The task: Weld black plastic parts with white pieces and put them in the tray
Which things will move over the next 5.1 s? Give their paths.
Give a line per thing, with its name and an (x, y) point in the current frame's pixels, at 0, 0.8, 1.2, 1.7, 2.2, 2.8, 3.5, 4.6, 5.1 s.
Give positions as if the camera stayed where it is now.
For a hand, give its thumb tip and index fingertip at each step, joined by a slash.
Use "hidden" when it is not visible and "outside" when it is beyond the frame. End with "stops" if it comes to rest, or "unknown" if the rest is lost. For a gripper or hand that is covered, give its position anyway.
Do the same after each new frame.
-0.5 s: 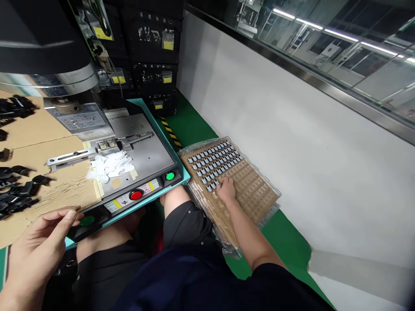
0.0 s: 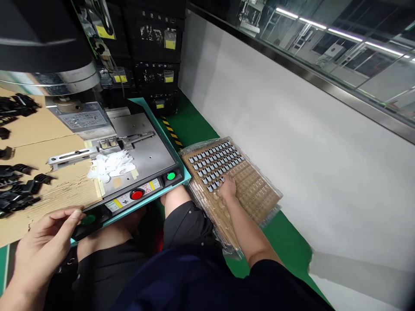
small thin white piece: hidden hidden hidden (137, 155) (124, 145) (119, 142) (114, 139) stops
small thin white piece: hidden hidden hidden hidden (99, 149) (102, 145) (104, 140) stops
small black plastic part: hidden hidden hidden hidden hidden hidden (42, 173) (153, 153) (143, 147)
small black plastic part: hidden hidden hidden hidden hidden hidden (27, 177) (80, 175) (88, 147)
left hand: (83, 211)/(79, 209) (113, 177)/(115, 170) (116, 172)/(116, 172) (117, 170)/(116, 172) (98, 151)/(99, 153) (110, 149)/(110, 139) (36, 180)/(29, 179) (75, 181)/(82, 172) (88, 150)/(92, 144)
right hand: (221, 181)/(221, 175) (140, 169)/(133, 163) (137, 161)/(135, 162) (142, 156)/(138, 155) (128, 146)/(122, 143) (118, 147)/(108, 139) (46, 178)/(44, 165) (157, 157)/(150, 150) (146, 150)/(139, 147)

